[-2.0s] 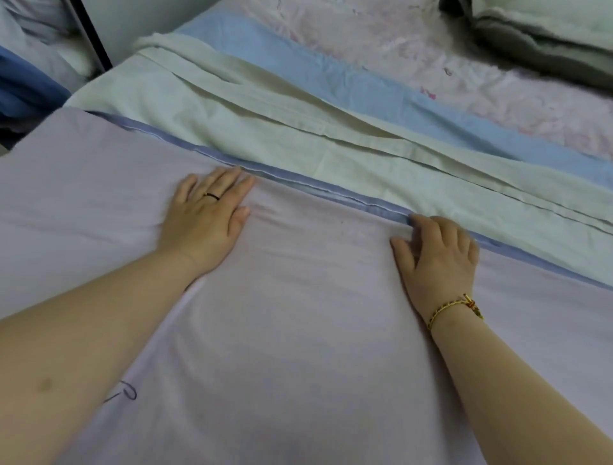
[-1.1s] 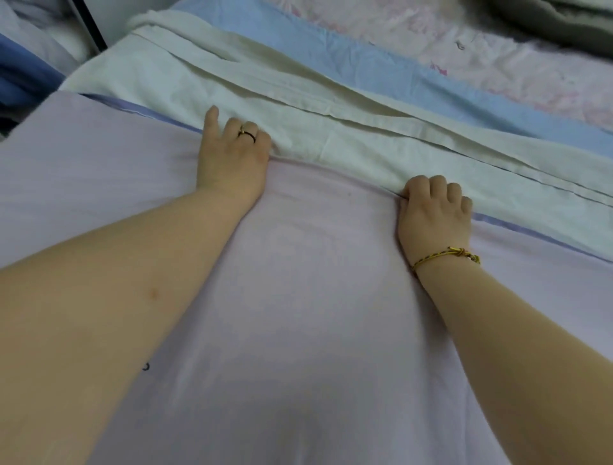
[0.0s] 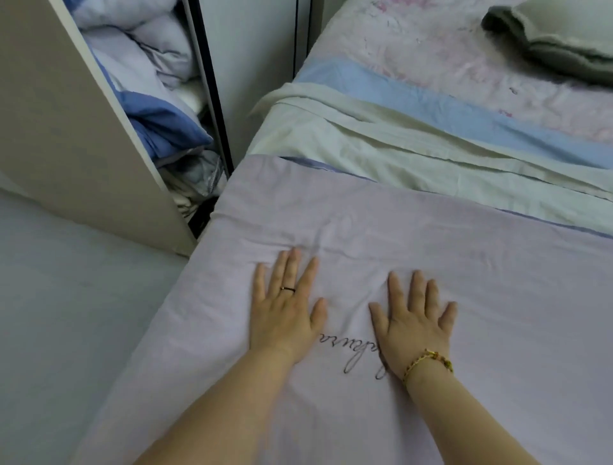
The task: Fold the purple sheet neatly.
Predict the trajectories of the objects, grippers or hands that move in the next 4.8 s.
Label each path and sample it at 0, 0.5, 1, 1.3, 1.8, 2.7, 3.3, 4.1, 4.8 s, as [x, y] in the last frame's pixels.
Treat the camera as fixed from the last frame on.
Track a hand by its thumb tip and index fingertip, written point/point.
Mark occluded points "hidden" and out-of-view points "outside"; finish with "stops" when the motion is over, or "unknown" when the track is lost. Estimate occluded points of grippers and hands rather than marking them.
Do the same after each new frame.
purple sheet: [364, 307] [344, 288] [436, 283] [420, 301] [424, 301] [448, 335] [427, 334] [338, 337] [180, 313]
left hand: [324, 297]/[311, 246] [315, 293]/[319, 270] [299, 187]/[306, 165] [323, 194]/[327, 183] [308, 167]/[303, 169] [290, 191]/[279, 182] [252, 186]/[264, 184] [189, 209]/[210, 206] [135, 184]/[132, 194]
right hand: [372, 298]/[392, 266] [354, 279]/[377, 252] [358, 277]/[380, 253] [342, 286]/[368, 267] [300, 316]/[328, 301] [292, 308]/[339, 282] [241, 317]/[303, 330] outside outside

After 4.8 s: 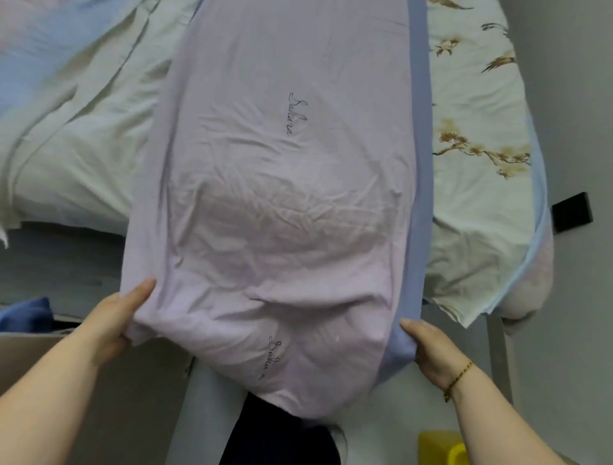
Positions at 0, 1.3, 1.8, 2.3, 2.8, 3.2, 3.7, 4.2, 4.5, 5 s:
purple sheet: [292, 163] [251, 259] [243, 260] [309, 17] [293, 23] [293, 58] [296, 62] outside outside hidden
left hand: [157, 282]/[167, 290] outside [27, 441]/[47, 442] outside [118, 58]/[133, 56] [183, 90]/[177, 83] [162, 120]/[154, 133] outside outside unknown

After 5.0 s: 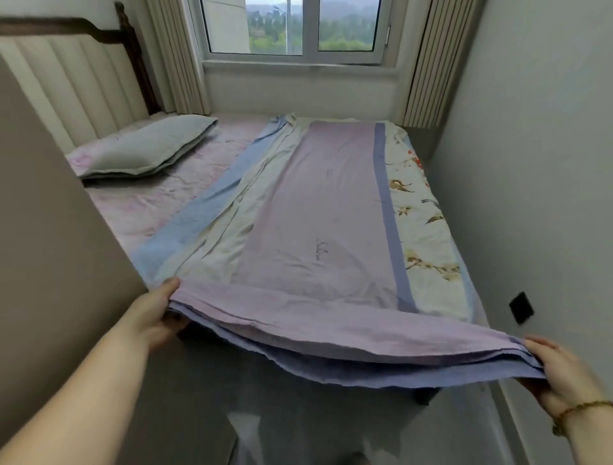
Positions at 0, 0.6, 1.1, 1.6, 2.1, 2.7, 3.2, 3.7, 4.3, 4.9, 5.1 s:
purple sheet: [321, 254] [322, 369] [345, 449] [338, 433] [325, 338] [330, 243] [326, 236] [323, 243] [323, 245] [321, 245] [324, 250]
left hand: [183, 276]/[196, 280] outside outside outside [137, 412]/[147, 386] [217, 273]/[221, 275] [260, 256]/[249, 246] [276, 259]/[269, 261] [283, 261]/[275, 264] [259, 274]/[234, 271] [254, 293]/[232, 290]
right hand: [519, 344]/[505, 346] outside outside outside outside [474, 302]/[467, 310] [390, 270]/[405, 265] [391, 271]/[396, 267] [350, 263]/[360, 267] [370, 278]/[394, 276] [397, 304]/[424, 321]

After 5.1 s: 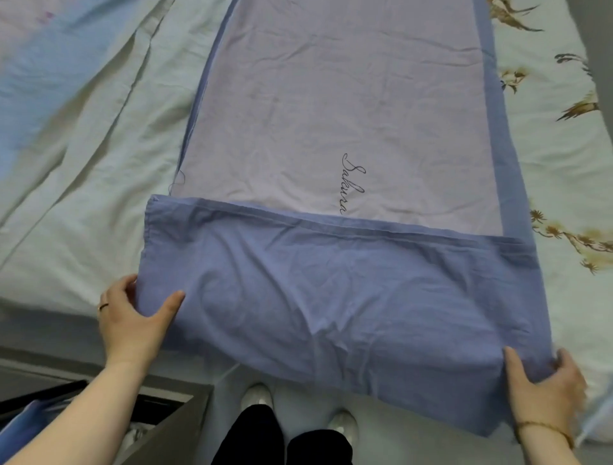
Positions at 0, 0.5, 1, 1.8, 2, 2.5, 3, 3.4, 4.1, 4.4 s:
purple sheet: [345, 192] [345, 204] [351, 218] [438, 315] [549, 384] [481, 341] [408, 279] [379, 241] [356, 187] [353, 191]
left hand: [189, 292]/[143, 279] [181, 327]/[164, 330] [174, 358]/[173, 374] outside outside outside outside outside/[75, 450] [229, 239]/[222, 216] [187, 260]/[180, 260]
right hand: [497, 342]/[530, 356] [474, 389]/[489, 384] outside outside outside outside outside outside [527, 305]/[545, 295] [551, 302]/[553, 295]

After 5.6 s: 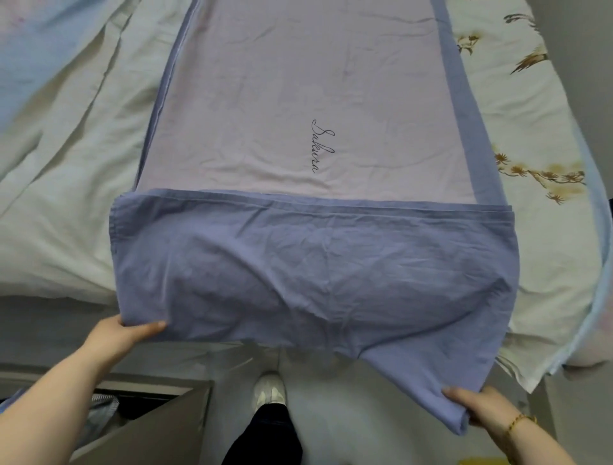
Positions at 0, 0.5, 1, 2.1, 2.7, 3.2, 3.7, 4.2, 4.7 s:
purple sheet: [316, 173] [325, 161] outside [317, 45] [317, 65] [315, 60] [318, 56] [316, 66] [318, 62]
left hand: [178, 326]/[153, 317] [113, 305]/[127, 312] [33, 65]/[77, 92] [205, 74]/[192, 58] [178, 49]/[173, 49] [250, 99]/[234, 94] [258, 119]/[242, 132] [213, 184]/[183, 188] [150, 171]/[132, 173]
right hand: [432, 398]/[442, 395] [542, 354]/[498, 365] outside [438, 80]/[457, 93] [468, 100]/[471, 126] [340, 98]/[346, 86] [332, 148]/[343, 135] [474, 174]/[491, 169] [491, 178]/[488, 193]

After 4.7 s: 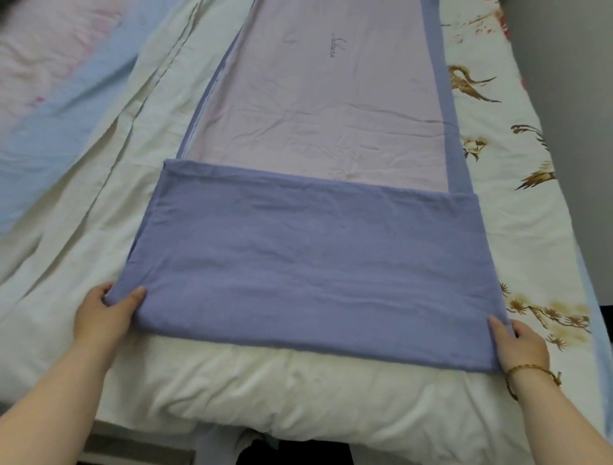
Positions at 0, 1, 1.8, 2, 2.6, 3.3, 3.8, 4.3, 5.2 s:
purple sheet: [321, 187] [324, 182] [328, 172] [318, 212] [344, 117] [337, 68] [325, 100] [322, 108] [325, 107]
left hand: [143, 289]/[126, 285] [199, 300]/[211, 297] [117, 329]/[132, 313] [72, 361]/[96, 332] [114, 206]/[105, 213] [204, 75]/[194, 98] [220, 126]/[200, 111] [206, 86]/[196, 102] [211, 135]/[191, 117]
right hand: [492, 317]/[488, 329] [438, 330]/[434, 326] [515, 385]/[514, 369] [528, 444]/[524, 424] [552, 318]/[551, 319] [478, 101]/[464, 112] [419, 165]/[438, 157] [445, 136]/[449, 154] [450, 181]/[479, 174]

